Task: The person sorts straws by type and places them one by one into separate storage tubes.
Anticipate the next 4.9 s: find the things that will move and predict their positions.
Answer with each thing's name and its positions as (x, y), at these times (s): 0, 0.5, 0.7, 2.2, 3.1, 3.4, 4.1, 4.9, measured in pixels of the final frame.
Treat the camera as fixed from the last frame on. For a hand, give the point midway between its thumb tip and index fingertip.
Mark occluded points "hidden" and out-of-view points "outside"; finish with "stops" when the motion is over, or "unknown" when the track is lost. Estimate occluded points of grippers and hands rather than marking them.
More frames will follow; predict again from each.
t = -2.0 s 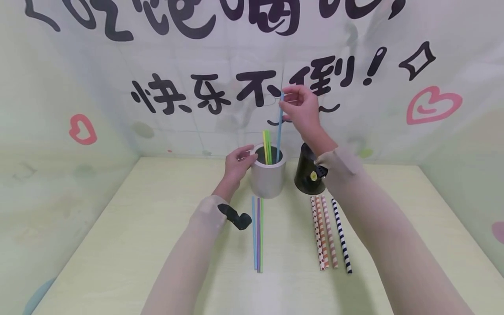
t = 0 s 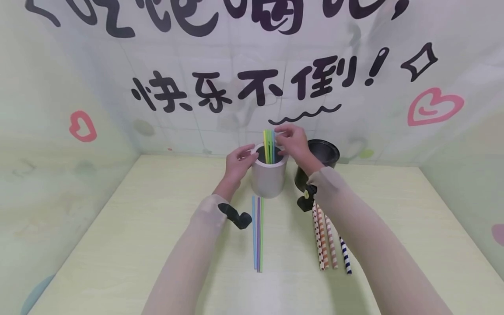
green plastic straw: (261, 234) (261, 234) (261, 234) (263, 235) (274, 238) (275, 226) (288, 156) (285, 137)
right hand: (269, 136) (267, 165) (270, 179) (256, 205) (260, 206) (264, 192) (287, 126) (281, 121)

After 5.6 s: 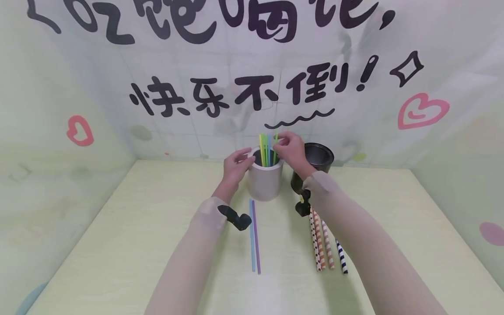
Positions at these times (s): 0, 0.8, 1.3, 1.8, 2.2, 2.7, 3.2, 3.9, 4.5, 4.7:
purple plastic straw: (257, 237) (257, 237) (257, 237) (257, 237) (257, 237) (257, 237) (257, 236) (266, 240) (280, 223) (285, 213)
right hand: (270, 142) (269, 145) (266, 173) (258, 194) (252, 200) (248, 204) (248, 206) (251, 207) (260, 188) (265, 176)

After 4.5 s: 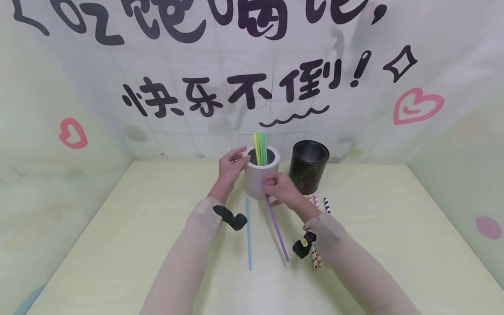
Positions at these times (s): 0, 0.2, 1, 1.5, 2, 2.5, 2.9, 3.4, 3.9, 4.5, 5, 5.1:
purple plastic straw: (276, 222) (280, 212) (274, 135) (270, 124) (273, 141) (269, 149) (269, 149) (264, 148) stops
right hand: (256, 187) (260, 175) (269, 103) (264, 93) (267, 125) (262, 139) (263, 138) (256, 160) (247, 187) (241, 201) stops

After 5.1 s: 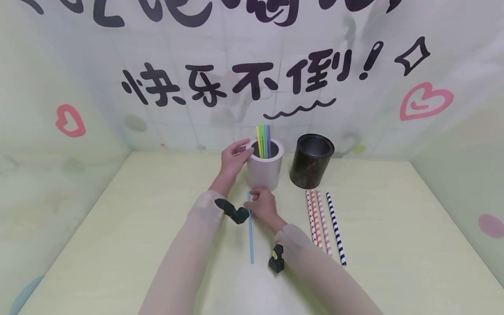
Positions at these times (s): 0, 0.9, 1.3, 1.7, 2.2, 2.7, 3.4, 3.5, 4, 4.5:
light blue plastic straw: (250, 228) (251, 226) (253, 207) (261, 196) (278, 153) (287, 121) (281, 129) (280, 134) (275, 142) (272, 141)
right hand: (241, 198) (244, 192) (246, 176) (257, 162) (277, 123) (287, 91) (276, 112) (275, 119) (268, 135) (267, 130)

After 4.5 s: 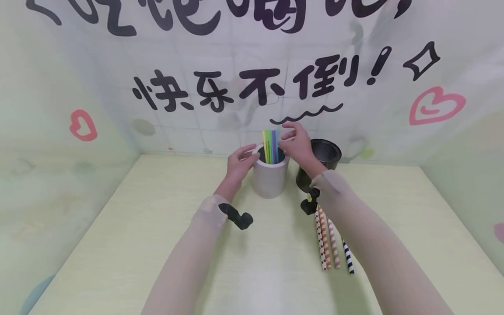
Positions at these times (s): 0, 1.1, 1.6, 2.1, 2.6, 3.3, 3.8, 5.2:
navy and white striped paper straw: (348, 256) (348, 256) (348, 256) (348, 256) (356, 233) (354, 234) (354, 233) (352, 122)
left hand: (250, 149) (298, 142) (305, 146) stops
right hand: (274, 134) (332, 164) (336, 194) (333, 199) (328, 201) (326, 203) (329, 201) (342, 90)

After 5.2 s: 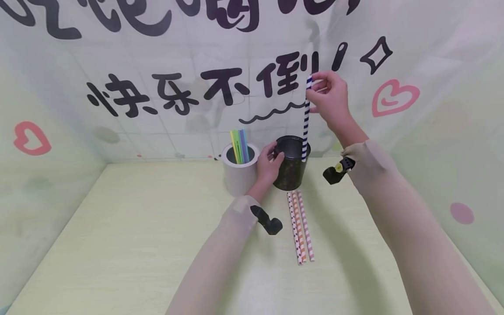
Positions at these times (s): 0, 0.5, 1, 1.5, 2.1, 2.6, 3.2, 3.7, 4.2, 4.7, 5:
navy and white striped paper straw: (306, 120) (302, 116) (301, 128) (290, 139) stops
right hand: (303, 87) (301, 87) (296, 106) (282, 128) (279, 134) (286, 135) (306, 165) (295, 193) stops

